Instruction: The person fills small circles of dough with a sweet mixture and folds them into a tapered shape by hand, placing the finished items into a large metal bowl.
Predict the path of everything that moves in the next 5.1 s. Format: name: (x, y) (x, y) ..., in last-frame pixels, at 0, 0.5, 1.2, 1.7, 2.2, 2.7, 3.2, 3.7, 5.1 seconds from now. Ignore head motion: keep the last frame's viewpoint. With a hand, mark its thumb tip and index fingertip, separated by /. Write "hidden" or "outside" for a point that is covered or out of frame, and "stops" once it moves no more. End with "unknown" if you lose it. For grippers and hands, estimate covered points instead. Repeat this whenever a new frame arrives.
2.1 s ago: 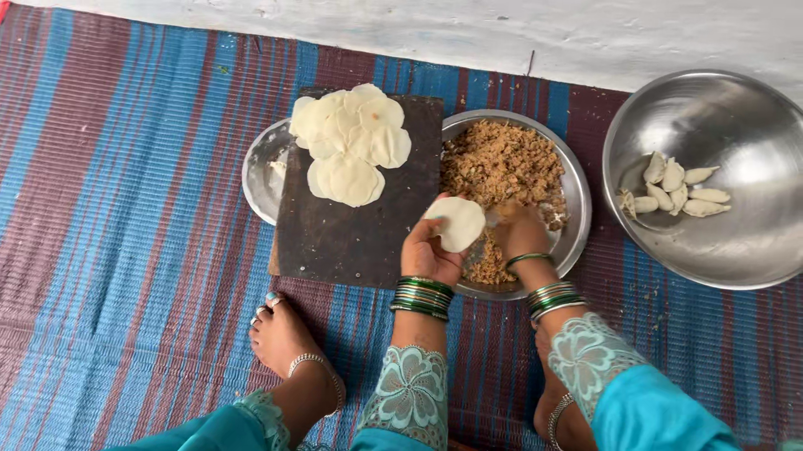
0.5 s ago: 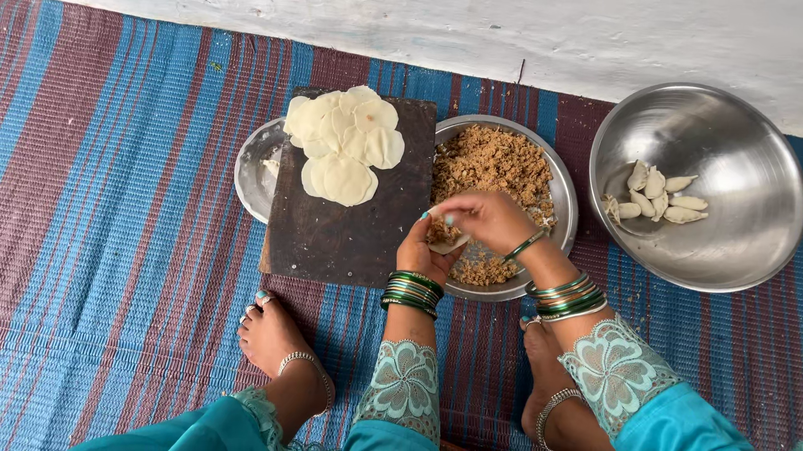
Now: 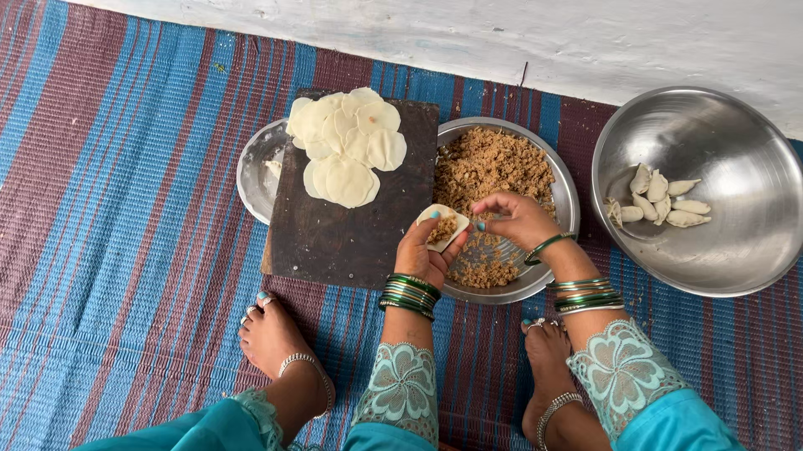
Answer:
dough circle folded into dumpling: (442, 228) (446, 226) (444, 229) (441, 229) (448, 236) (444, 229) (446, 237) (443, 241) (434, 246)
left hand: (435, 220)/(442, 210) (449, 225)/(451, 208) (447, 226)/(444, 212) (439, 226)/(439, 208) (444, 231)/(442, 209) (437, 226)/(437, 208) (444, 235)/(447, 210) (416, 213)/(437, 211) (412, 214)/(435, 219)
right hand: (481, 228)/(475, 217) (473, 221)/(468, 215) (461, 222)/(455, 217) (463, 223)/(458, 221) (463, 231)/(459, 228) (462, 228)/(459, 224) (459, 231)/(454, 229) (457, 238)/(454, 229) (445, 246)/(442, 242)

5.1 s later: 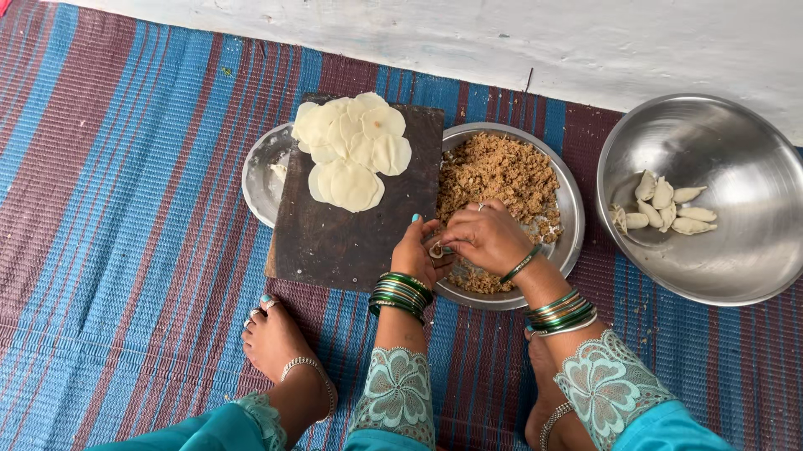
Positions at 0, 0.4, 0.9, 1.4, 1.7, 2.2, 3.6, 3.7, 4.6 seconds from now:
dough circle folded into dumpling: (438, 251) (434, 247) (434, 248) (429, 243) (426, 245) (581, 163) (651, 242) stops
left hand: (417, 217)/(439, 223) (411, 217)/(436, 222) (391, 209)/(421, 222) (398, 199)/(421, 213) (401, 202)/(414, 210) (353, 192)/(346, 190) (340, 174)/(332, 172) (343, 172)/(333, 169) (361, 178)/(352, 173)
right hand: (449, 250)/(446, 246) (446, 250)/(443, 245) (441, 249)/(432, 244) (437, 250)/(428, 235) (434, 255)/(426, 245) (602, 168)/(594, 163) (590, 181)/(599, 176) (587, 182)/(596, 175) (495, 234)/(489, 222)

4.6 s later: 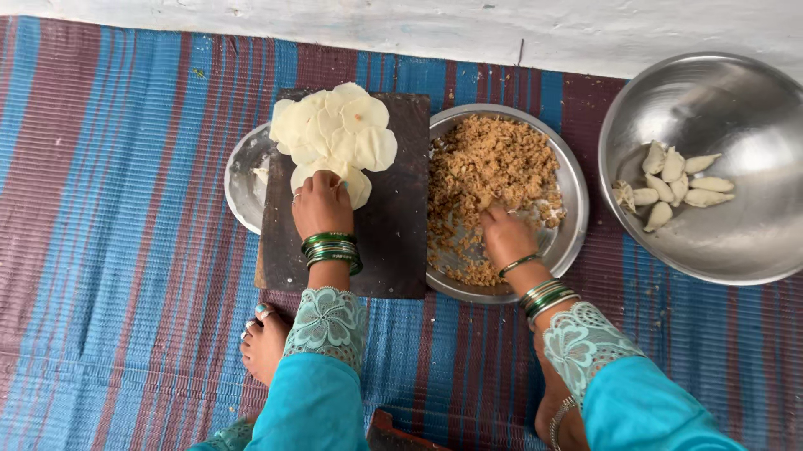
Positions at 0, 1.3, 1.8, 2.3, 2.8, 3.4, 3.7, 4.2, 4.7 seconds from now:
dough circle folded into dumpling: (334, 183) (448, 250) (456, 250) (451, 253) (443, 251) (447, 252) (443, 253) stops
left hand: (343, 184)/(334, 179) (426, 228)/(449, 225) (442, 232)/(453, 220) (443, 231)/(449, 224) (442, 237)/(441, 221) (441, 234)/(445, 225) (449, 239)/(445, 225) (453, 240)/(436, 218) (435, 235)/(430, 214)
right hand: (490, 229)/(484, 216) (457, 248)/(441, 234) (475, 231)/(465, 223) (466, 241)/(462, 230) (505, 208)/(505, 203) (471, 247)/(467, 242) (470, 245)/(465, 237) (468, 249)/(463, 240) (462, 258)/(449, 241)

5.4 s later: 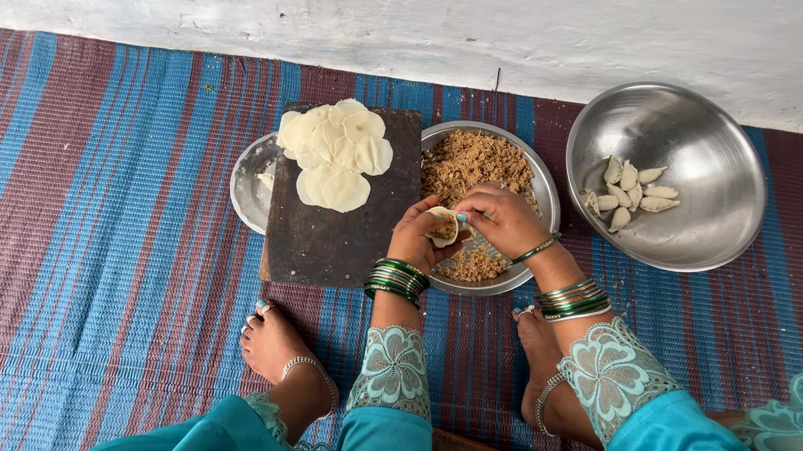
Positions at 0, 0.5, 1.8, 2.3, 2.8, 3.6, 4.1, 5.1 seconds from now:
left hand: (436, 218)/(437, 199) (423, 201)/(440, 202) (445, 226)/(452, 203) (413, 194)/(428, 203) (408, 194)/(429, 202) (404, 194)/(435, 207) (397, 194)/(427, 209) (390, 198)/(430, 198)
right hand: (463, 218)/(459, 213) (459, 222)/(460, 219) (456, 230)/(455, 225) (453, 226)/(450, 225) (452, 229)/(449, 227) (448, 229)/(446, 226) (446, 229)/(444, 223) (466, 214)/(461, 183)

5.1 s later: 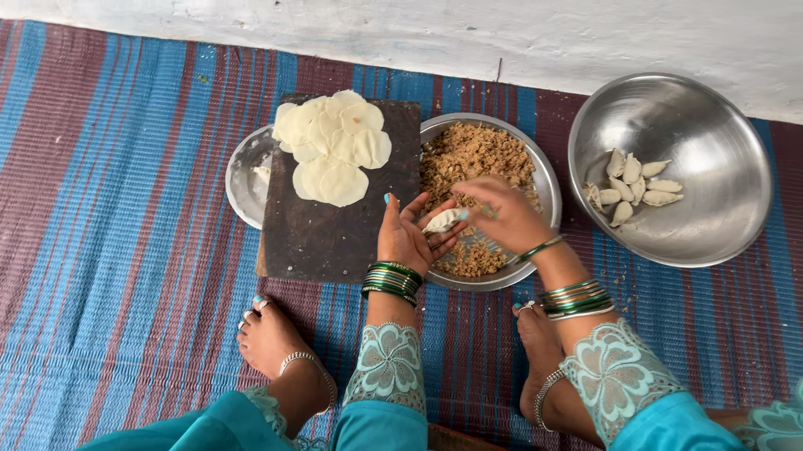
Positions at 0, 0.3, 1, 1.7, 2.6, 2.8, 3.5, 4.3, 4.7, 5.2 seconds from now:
dough circle folded into dumpling: (444, 220) (459, 201) (598, 167) stops
small dough circle: hidden hidden (331, 176) (331, 176) (331, 176) (330, 179) (331, 176) (422, 207) (435, 226) (445, 210)
left hand: (386, 195)/(427, 195) (395, 198)/(420, 202) (330, 183)/(313, 181) (329, 182)/(318, 183) (326, 176)/(315, 174) (328, 181)/(319, 181) (340, 176)/(330, 171) (407, 197)/(405, 195) (415, 222)/(424, 214) (395, 220)/(421, 226)
right hand: (463, 212)/(458, 180) (470, 214)/(473, 198) (551, 180)/(545, 176) (520, 195)/(516, 191) (476, 257)/(477, 229) (476, 257)/(477, 229) (477, 255)/(477, 229) (462, 198)/(447, 214) (455, 210)/(453, 208) (450, 223)/(443, 216)

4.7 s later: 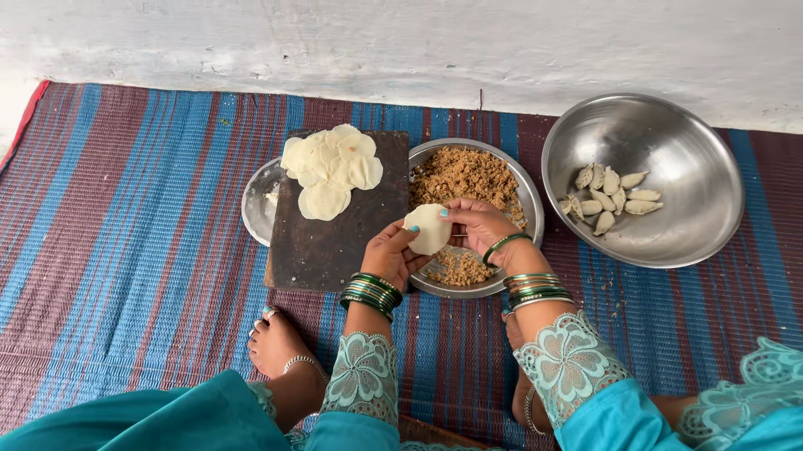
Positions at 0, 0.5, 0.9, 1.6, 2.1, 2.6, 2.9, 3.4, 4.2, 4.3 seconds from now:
small dough circle: (428, 229) (433, 213) (417, 225) (448, 186) (435, 257) (432, 256) (440, 258) (447, 264) (467, 247) (463, 246)
left hand: (408, 226)/(418, 220) (392, 226)/(418, 233) (406, 218)/(415, 211) (423, 204)/(462, 213) (421, 238)/(463, 252) (432, 253)/(439, 254) (431, 248)/(438, 245) (439, 255)/(442, 251) (452, 233)/(467, 230) (447, 232)/(462, 229)
right hand: (444, 214)/(443, 212) (439, 224)/(432, 219) (446, 222)/(442, 215) (461, 175)/(453, 168) (449, 278)/(439, 266) (497, 238)/(501, 214) (489, 247)/(477, 234) (494, 239)/(488, 231) (494, 230)/(485, 219) (505, 220)/(496, 212)

